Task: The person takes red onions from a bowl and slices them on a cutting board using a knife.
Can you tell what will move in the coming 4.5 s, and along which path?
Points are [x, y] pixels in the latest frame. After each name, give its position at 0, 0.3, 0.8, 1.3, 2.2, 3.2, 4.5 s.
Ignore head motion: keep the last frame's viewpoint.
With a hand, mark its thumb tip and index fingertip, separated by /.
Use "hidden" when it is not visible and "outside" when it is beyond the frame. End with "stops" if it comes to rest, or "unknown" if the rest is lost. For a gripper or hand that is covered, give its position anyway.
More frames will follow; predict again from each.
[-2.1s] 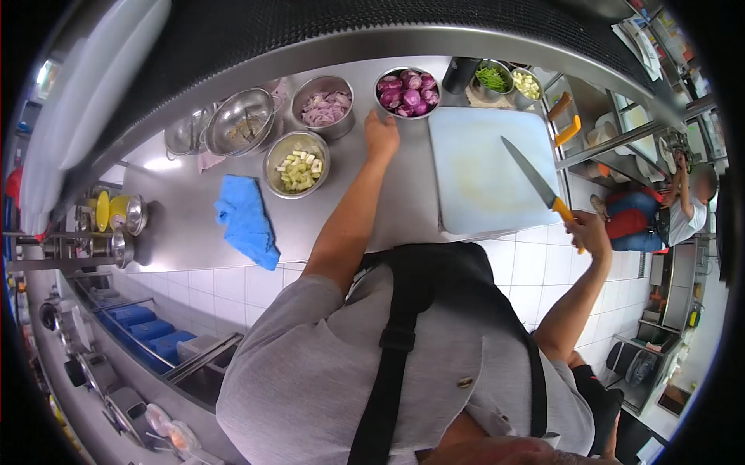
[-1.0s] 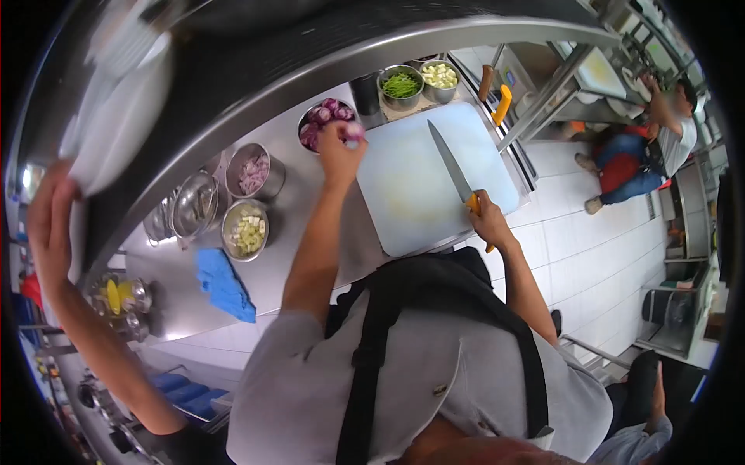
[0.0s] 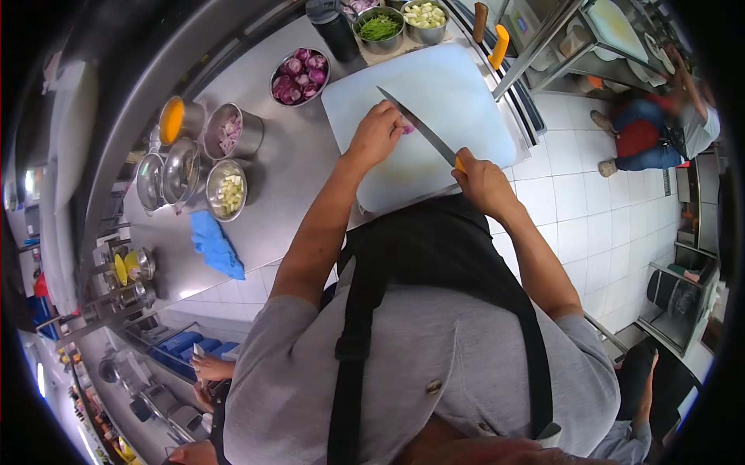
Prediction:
chef's knife with yellow handle: [428, 135] [427, 137] [408, 126] [427, 125] [410, 125] stops
left hand: [400, 129]/[397, 125] [399, 128]/[396, 125] [387, 120]/[385, 116] [401, 127]/[403, 120] [401, 137]/[399, 132] stops
right hand: [457, 172]/[465, 161] [455, 177]/[465, 167] [424, 160]/[433, 153] [445, 157]/[454, 149] [424, 154]/[436, 147] [419, 154]/[429, 147] [420, 159]/[431, 147]

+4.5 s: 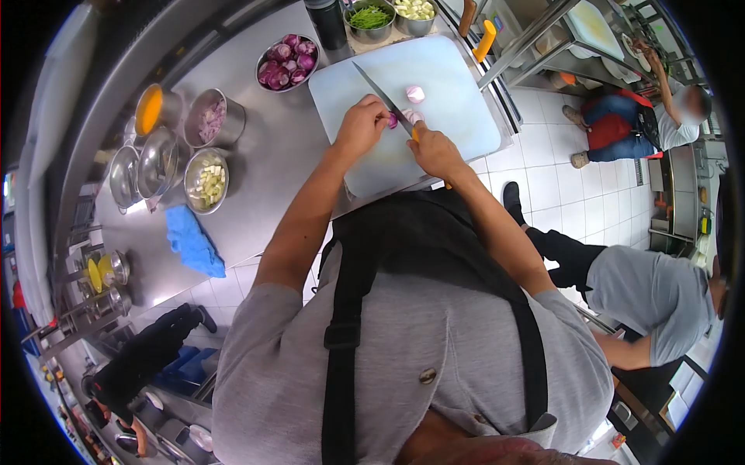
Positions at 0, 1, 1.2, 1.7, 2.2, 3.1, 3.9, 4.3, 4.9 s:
chef's knife with yellow handle: [396, 112] [393, 110] [391, 111] [390, 111] [386, 110] [395, 117] [384, 133] [403, 124] [411, 111]
red onion half: [414, 94] [414, 94] [414, 94] [414, 94] [414, 94] [414, 94] [416, 94] [406, 81] [385, 118]
left hand: [387, 121]/[385, 116] [388, 122]/[384, 118] [385, 120]/[384, 118] [384, 120]/[383, 117] [384, 121]/[383, 119] [383, 120]/[382, 118] [415, 96]/[407, 84] [415, 92]/[412, 81] [391, 119]/[392, 108]
right hand: [410, 143]/[420, 132] [408, 140]/[417, 130] [407, 141]/[416, 131] [403, 142]/[413, 132] [401, 142]/[409, 134] [409, 148]/[419, 138] [393, 154]/[401, 146] [411, 150]/[416, 142] [426, 143]/[429, 139]

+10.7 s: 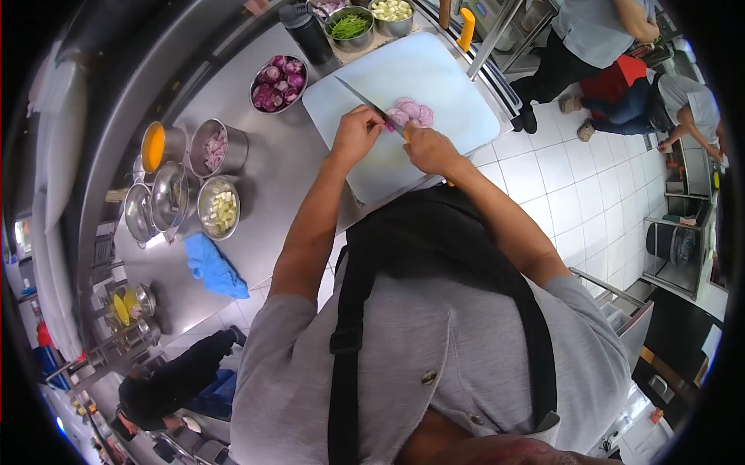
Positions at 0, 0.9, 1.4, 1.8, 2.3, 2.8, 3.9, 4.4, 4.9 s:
chef's knife with yellow handle: [387, 119] [384, 119] [386, 120] [382, 116] [381, 135] [404, 116] [406, 119] [399, 118] [390, 121]
peeled red onion: hidden hidden hidden hidden hidden [278, 78] [364, 102] [384, 127] [381, 124]
left hand: [381, 127]/[379, 123] [380, 126]/[379, 123] [380, 126]/[379, 123] [381, 124]/[381, 122] [312, 106]/[308, 103] [286, 81]/[276, 70] [367, 110]/[357, 100] [384, 132]/[384, 118] [377, 129]/[375, 123]
right hand: [407, 145]/[411, 133] [403, 145]/[409, 135] [408, 146]/[413, 132] [398, 141]/[403, 129] [403, 162]/[409, 149] [425, 148]/[431, 140] [428, 149]/[427, 139] [415, 144]/[418, 134] [415, 153]/[424, 144]

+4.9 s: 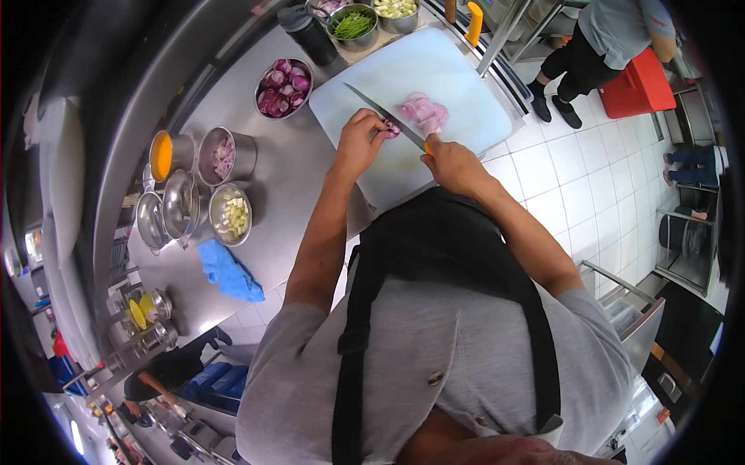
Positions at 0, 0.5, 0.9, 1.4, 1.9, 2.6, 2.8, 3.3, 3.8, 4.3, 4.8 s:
right hand: [426, 158]/[434, 148] [412, 156]/[421, 148] [423, 142]/[431, 135] [418, 153]/[426, 142] [415, 152]/[425, 142] [410, 151]/[419, 140] [410, 150]/[418, 139] [408, 150]/[416, 141] [416, 147]/[425, 137] [414, 152]/[420, 141] [414, 153]/[418, 141]

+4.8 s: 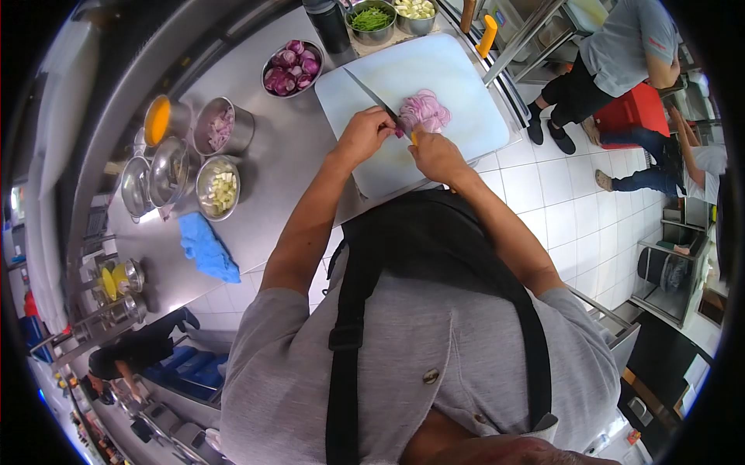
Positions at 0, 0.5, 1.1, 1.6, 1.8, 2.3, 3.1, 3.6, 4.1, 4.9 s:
chef's knife with yellow handle: [392, 115] [390, 115] [391, 117] [392, 118] [389, 119] [393, 122] [387, 121] [385, 138] [385, 143] [418, 114]
red onion piece: hidden hidden hidden hidden hidden hidden hidden hidden [412, 110] [390, 119]
left hand: [392, 130]/[391, 126] [392, 131]/[389, 127] [389, 130]/[388, 126] [387, 130]/[386, 126] [388, 131]/[388, 127] [387, 131]/[388, 127] [386, 132]/[387, 128] [395, 96]/[392, 94] [418, 126]/[413, 114] [394, 128]/[392, 113]
right hand: [413, 147]/[419, 136] [412, 149]/[418, 137] [412, 149]/[419, 137] [413, 150]/[418, 138] [410, 149]/[415, 138] [414, 153]/[419, 141] [408, 150]/[414, 139] [403, 164]/[409, 151] [403, 168]/[408, 159] [432, 145]/[439, 134]

